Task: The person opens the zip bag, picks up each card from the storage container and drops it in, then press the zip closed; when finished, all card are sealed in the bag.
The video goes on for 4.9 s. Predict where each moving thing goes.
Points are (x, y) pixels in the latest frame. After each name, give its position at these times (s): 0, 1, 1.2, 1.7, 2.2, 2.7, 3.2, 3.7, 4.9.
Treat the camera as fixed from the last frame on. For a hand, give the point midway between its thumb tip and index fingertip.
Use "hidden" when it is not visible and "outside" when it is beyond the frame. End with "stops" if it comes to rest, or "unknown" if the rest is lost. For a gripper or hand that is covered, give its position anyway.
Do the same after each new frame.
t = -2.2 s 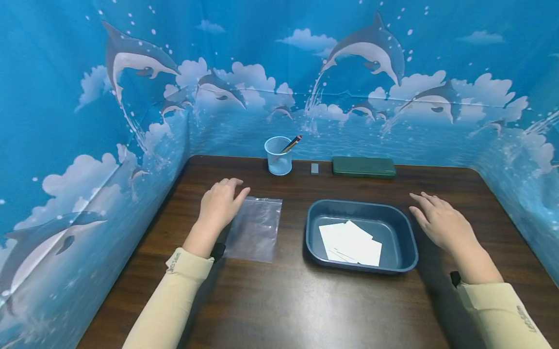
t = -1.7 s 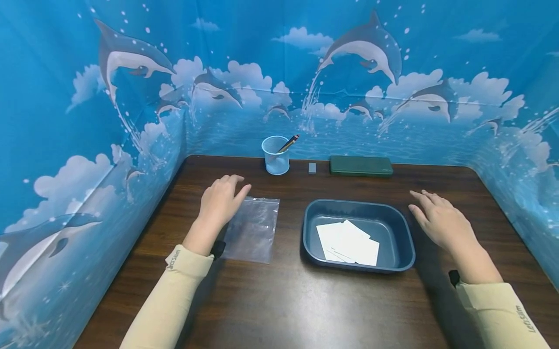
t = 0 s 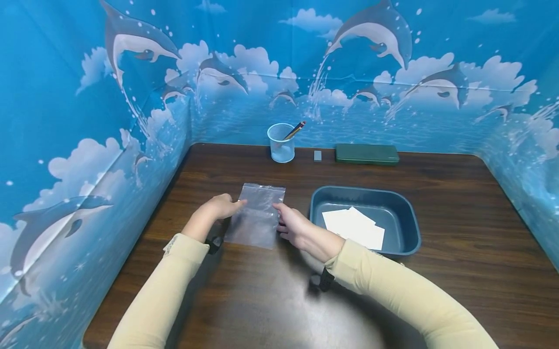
clear plastic zip bag: (256, 215) (257, 223) (261, 217) (284, 209) (294, 214) (289, 211) (305, 191) (304, 194) (299, 215)
left hand: (230, 201) (237, 218) (241, 209) (258, 186) (279, 191) (282, 179) (301, 202) (296, 203) (286, 208)
right hand: (270, 209) (256, 219) (255, 215) (283, 212) (320, 195) (316, 205) (306, 197) (297, 208) (291, 208)

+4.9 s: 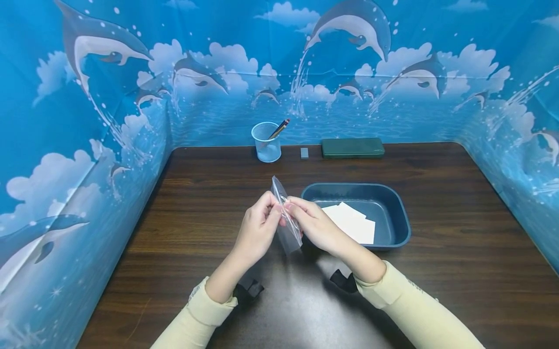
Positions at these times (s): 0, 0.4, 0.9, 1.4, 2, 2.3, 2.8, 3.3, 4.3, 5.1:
clear plastic zip bag: (286, 217) (285, 216) (269, 201) (269, 208) (283, 208) (287, 207) (287, 206) (288, 203) (271, 200) (272, 200)
white paper card: hidden hidden hidden hidden hidden hidden hidden hidden (348, 224) (355, 214)
left hand: (273, 210) (269, 212) (271, 210) (295, 211) (299, 210) (298, 208) (299, 206) (290, 200) (272, 201) (272, 202)
right hand: (278, 211) (286, 208) (294, 192) (287, 202) (289, 208) (287, 209) (287, 208) (299, 199) (358, 230) (357, 221)

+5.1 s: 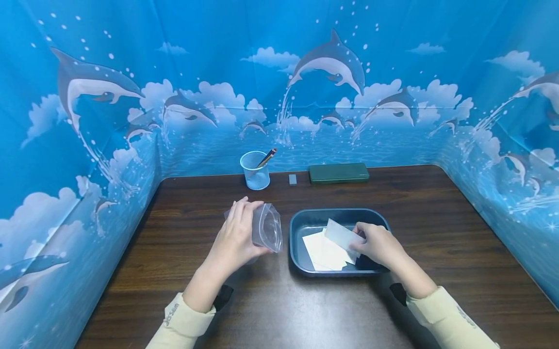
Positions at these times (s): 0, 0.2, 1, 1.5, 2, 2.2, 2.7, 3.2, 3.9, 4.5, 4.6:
clear plastic zip bag: (259, 226) (260, 225) (262, 222) (264, 222) (264, 223) (267, 223) (268, 224) (267, 224) (267, 225) (247, 224) (246, 225)
white paper card: (343, 237) (340, 233) (328, 216) (308, 219) (290, 221) (282, 223) (273, 226) (275, 224) (275, 228) (258, 226) (258, 227)
right hand: (345, 244) (343, 238) (341, 213) (322, 217) (303, 220) (297, 222) (280, 227) (286, 227) (300, 224) (348, 251) (348, 252)

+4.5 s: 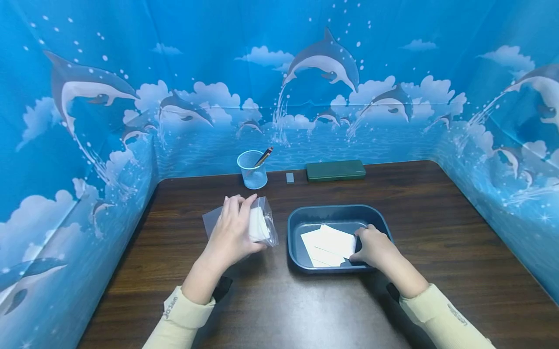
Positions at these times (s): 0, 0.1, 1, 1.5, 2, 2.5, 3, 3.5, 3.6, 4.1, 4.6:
clear plastic zip bag: (245, 223) (244, 224) (247, 227) (247, 227) (247, 227) (249, 227) (254, 231) (258, 235) (258, 234) (257, 233) (255, 231)
white paper card: (337, 241) (336, 241) (326, 245) (320, 225) (303, 225) (290, 227) (277, 234) (273, 238) (273, 237) (271, 235) (265, 231)
left hand: (255, 220) (255, 222) (257, 225) (257, 224) (259, 225) (262, 225) (268, 228) (273, 232) (273, 232) (272, 230) (268, 228)
right hand: (346, 248) (345, 249) (340, 236) (336, 214) (319, 209) (305, 210) (289, 217) (277, 223) (276, 223) (301, 223) (339, 239)

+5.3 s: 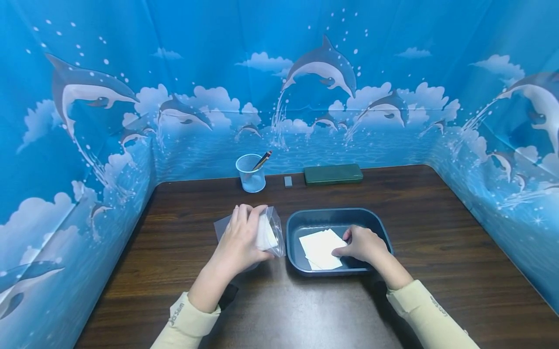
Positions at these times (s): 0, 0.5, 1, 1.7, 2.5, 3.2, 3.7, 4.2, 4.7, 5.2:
white paper card: (326, 246) (327, 246) (325, 246) (321, 218) (298, 212) (279, 219) (265, 225) (266, 228) stops
right hand: (332, 248) (334, 249) (336, 244) (334, 221) (316, 220) (293, 225) (273, 230) (280, 224) (321, 240) (327, 255)

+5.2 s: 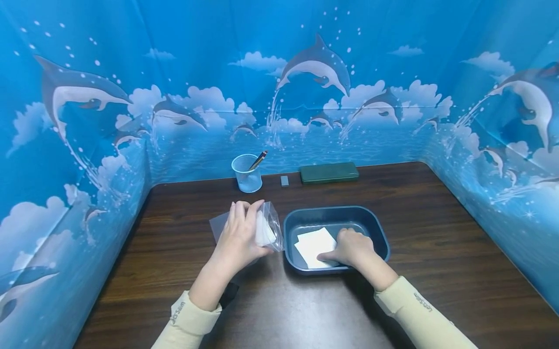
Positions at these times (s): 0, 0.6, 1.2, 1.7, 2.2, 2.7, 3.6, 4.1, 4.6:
white paper card: (315, 245) (319, 237) (320, 224) (318, 209) (301, 212) (292, 217) (274, 227) (267, 231) (265, 231)
right hand: (324, 253) (328, 244) (329, 221) (330, 205) (315, 210) (302, 217) (274, 228) (300, 227) (318, 239)

